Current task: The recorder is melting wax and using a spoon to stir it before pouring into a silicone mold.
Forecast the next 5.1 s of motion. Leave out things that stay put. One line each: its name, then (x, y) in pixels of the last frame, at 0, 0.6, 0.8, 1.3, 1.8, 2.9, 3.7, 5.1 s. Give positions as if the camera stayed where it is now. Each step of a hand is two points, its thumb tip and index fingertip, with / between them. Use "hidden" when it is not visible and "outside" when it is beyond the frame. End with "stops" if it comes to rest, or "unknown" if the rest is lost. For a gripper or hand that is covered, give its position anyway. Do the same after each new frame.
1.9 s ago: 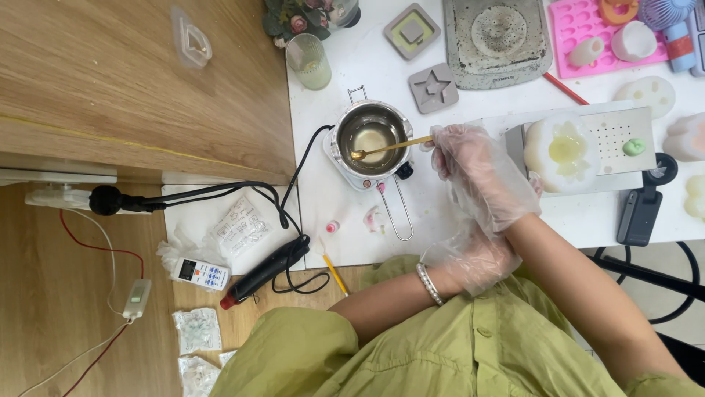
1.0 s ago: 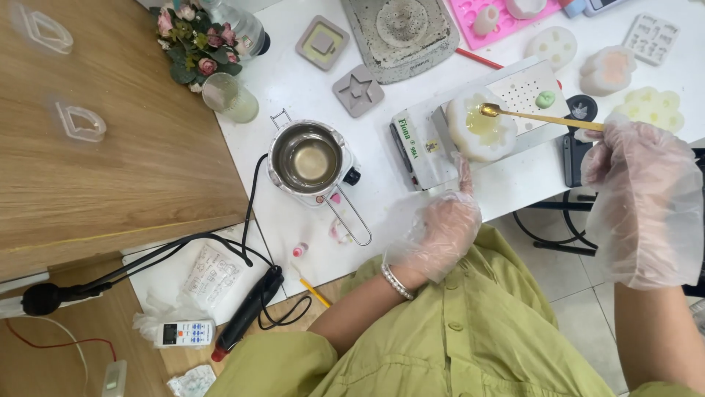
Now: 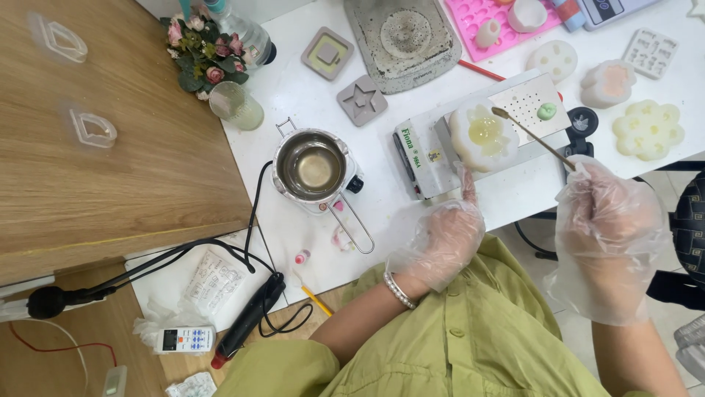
long gold spoon: (536, 140) (369, 145) (337, 150) (329, 163) (352, 145) (536, 137) (530, 157) (341, 157)
left hand: (467, 218)/(455, 169) (486, 216)/(475, 192) (490, 212)/(485, 189) (493, 216)/(487, 198) (476, 221)/(472, 208) (466, 219)/(456, 169) (461, 214)/(457, 168) (482, 217)/(479, 200)
right hand: (582, 168)/(570, 161) (417, 128)/(411, 141) (363, 127)/(364, 146) (351, 136)/(359, 158) (394, 120)/(390, 142) (594, 155)/(577, 166) (560, 180)/(551, 176) (377, 135)/(374, 154)

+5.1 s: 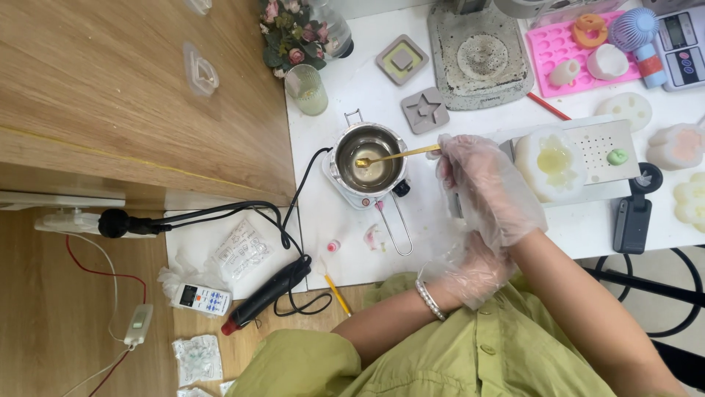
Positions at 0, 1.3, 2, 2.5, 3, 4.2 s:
long gold spoon: (404, 153) (597, 188) (598, 199) (609, 195) (404, 146) (576, 151)
left hand: (515, 249)/(516, 232) (516, 250)/(503, 192) (527, 246)/(511, 186) (526, 244)/(521, 187) (537, 249)/(533, 236) (532, 251)/(519, 192)
right hand: (445, 140)/(436, 158) (640, 223)/(621, 220) (637, 241)/(628, 232) (637, 237)/(624, 225) (435, 131)/(432, 153) (640, 164)/(632, 175)

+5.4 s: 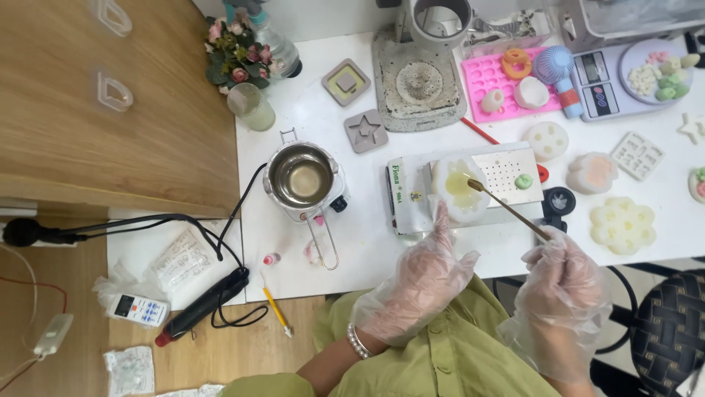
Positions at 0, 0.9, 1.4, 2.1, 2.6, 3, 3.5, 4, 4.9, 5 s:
long gold spoon: (511, 210) (334, 189) (348, 163) (533, 177) (527, 194) (516, 210) (343, 179) (334, 182) (482, 171) (512, 175)
left hand: (474, 258)/(436, 201) (423, 273)/(375, 241) (440, 260)/(386, 219) (484, 249)/(424, 190) (480, 245)/(420, 195) (475, 255)/(414, 211) (441, 272)/(380, 238) (418, 277)/(368, 236) (450, 271)/(401, 217) (455, 269)/(405, 214)
right hand: (556, 240)/(545, 232) (353, 169)/(355, 182) (387, 148)/(384, 166) (600, 177)/(584, 195) (580, 218)/(569, 213) (550, 235)/(541, 224) (362, 162)/(361, 176) (354, 159)/(353, 173) (542, 161)/(530, 187) (573, 172)/(561, 196)

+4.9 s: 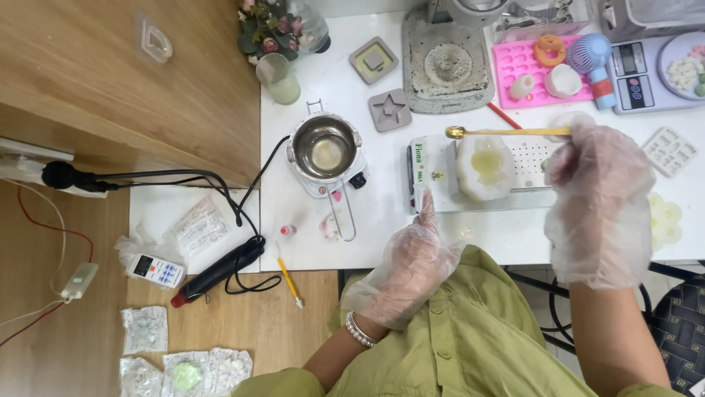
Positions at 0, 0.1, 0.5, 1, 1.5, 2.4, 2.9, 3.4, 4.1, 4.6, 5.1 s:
long gold spoon: (511, 132) (542, 139) (532, 166) (524, 177) (383, 132) (345, 151) (336, 158) (423, 151) (514, 189) (518, 174) (341, 143)
left hand: (463, 246)/(418, 188) (468, 245)/(423, 186) (471, 237)/(425, 183) (478, 238)/(426, 180) (451, 242)/(405, 194) (409, 245)/(396, 221) (410, 248)/(402, 225) (439, 250)/(425, 226) (447, 254)/(439, 220) (448, 245)/(435, 220) (425, 250)/(414, 247)
right hand: (577, 121)/(561, 149) (608, 136)/(593, 162) (590, 178)/(571, 187) (568, 196)/(557, 191) (428, 119)/(417, 126) (366, 166)/(367, 165) (363, 164)/(369, 183) (469, 182)/(465, 193) (535, 234)/(526, 242) (533, 228)/(525, 225) (364, 153)/(369, 165)

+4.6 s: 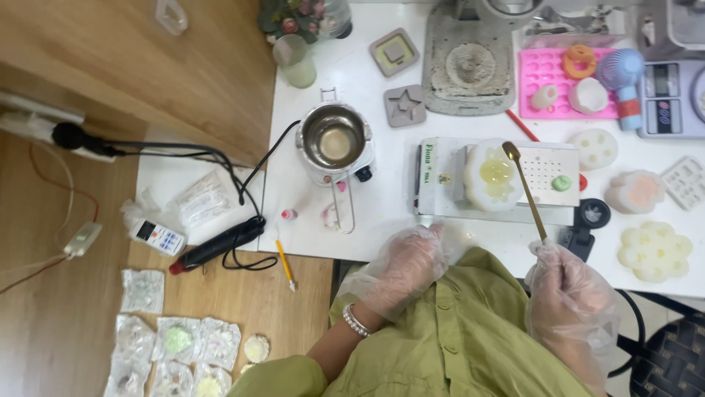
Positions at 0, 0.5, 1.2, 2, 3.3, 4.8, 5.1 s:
long gold spoon: (525, 190) (347, 139) (354, 150) (532, 200) (364, 153) (533, 206) (530, 202)
left hand: (446, 253)/(435, 226) (422, 255)/(411, 251) (422, 257)/(410, 232) (466, 257)/(444, 199) (423, 257)/(408, 236) (452, 258)/(433, 216) (456, 260)/(437, 216)
right hand: (535, 246)/(527, 242) (370, 152)/(374, 165) (383, 161)/(388, 178) (555, 247)/(541, 253) (375, 167)/(388, 178) (571, 243)/(555, 254) (560, 248)/(560, 254)

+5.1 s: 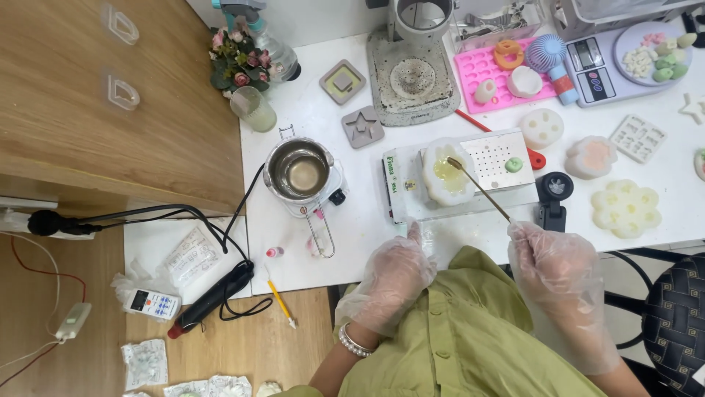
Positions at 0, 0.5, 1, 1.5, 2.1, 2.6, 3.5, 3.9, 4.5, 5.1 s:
long gold spoon: (480, 190) (472, 194) (420, 171) (309, 167) (283, 180) (295, 182) (454, 193) (475, 204) (470, 195) (299, 176)
left hand: (434, 260)/(408, 220) (430, 262)/(403, 225) (430, 263)/(407, 238) (384, 269)/(371, 242) (394, 275)/(393, 270) (397, 277)/(389, 275) (424, 239)/(388, 196) (447, 242)/(410, 197) (456, 249)/(413, 203) (410, 265)/(400, 259)
right hand: (517, 228)/(519, 233) (509, 239)/(506, 236) (477, 197)/(466, 201) (326, 172)/(341, 185) (304, 191)/(311, 204) (323, 180)/(325, 195) (487, 226)/(482, 234) (507, 241)/(498, 249) (494, 242)/(494, 243) (317, 178)/(330, 190)

